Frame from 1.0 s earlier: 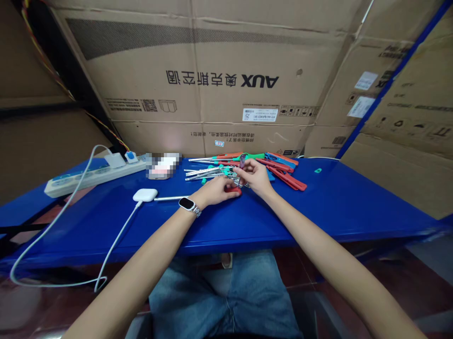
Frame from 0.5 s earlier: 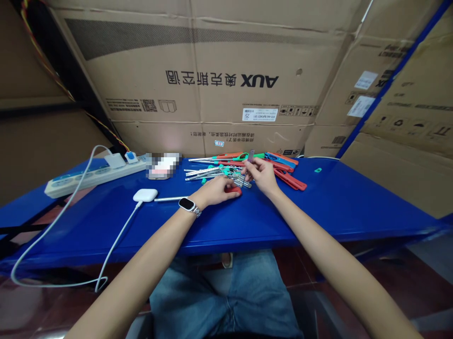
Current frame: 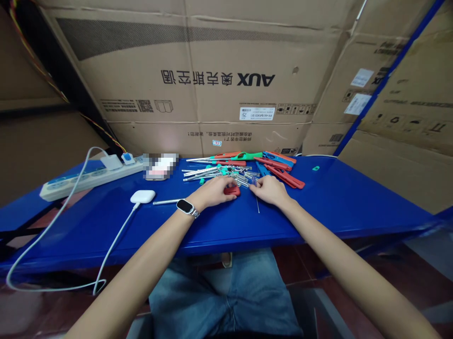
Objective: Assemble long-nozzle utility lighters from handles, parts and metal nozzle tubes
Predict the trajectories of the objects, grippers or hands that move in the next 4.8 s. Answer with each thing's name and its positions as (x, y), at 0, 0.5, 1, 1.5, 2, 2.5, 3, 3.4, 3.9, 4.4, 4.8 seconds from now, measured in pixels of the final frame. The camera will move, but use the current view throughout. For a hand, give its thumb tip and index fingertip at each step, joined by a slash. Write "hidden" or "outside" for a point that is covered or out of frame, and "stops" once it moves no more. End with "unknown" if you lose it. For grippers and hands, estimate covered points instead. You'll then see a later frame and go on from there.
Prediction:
red long-nozzle utility lighter: (230, 191) (230, 173) (238, 166) (244, 189) (245, 185) (242, 187) (242, 188) (242, 188) (242, 190) stops
left hand: (235, 197)/(237, 188) (241, 172)/(241, 166) (230, 144)/(231, 142) (220, 175)/(222, 175) (223, 173)/(223, 172) (221, 169)/(222, 169) (223, 168)/(223, 170) (224, 168)/(222, 169) (227, 169)/(227, 168) (227, 169)/(225, 170) (225, 172)/(223, 171)
right hand: (251, 186)/(260, 194) (238, 178)/(238, 176) (233, 147)/(225, 154) (228, 179)/(231, 190) (232, 174)/(227, 187) (230, 173)/(223, 185) (231, 174)/(222, 187) (231, 175)/(220, 187) (233, 175)/(233, 191) (232, 178)/(225, 191) (232, 179)/(221, 188)

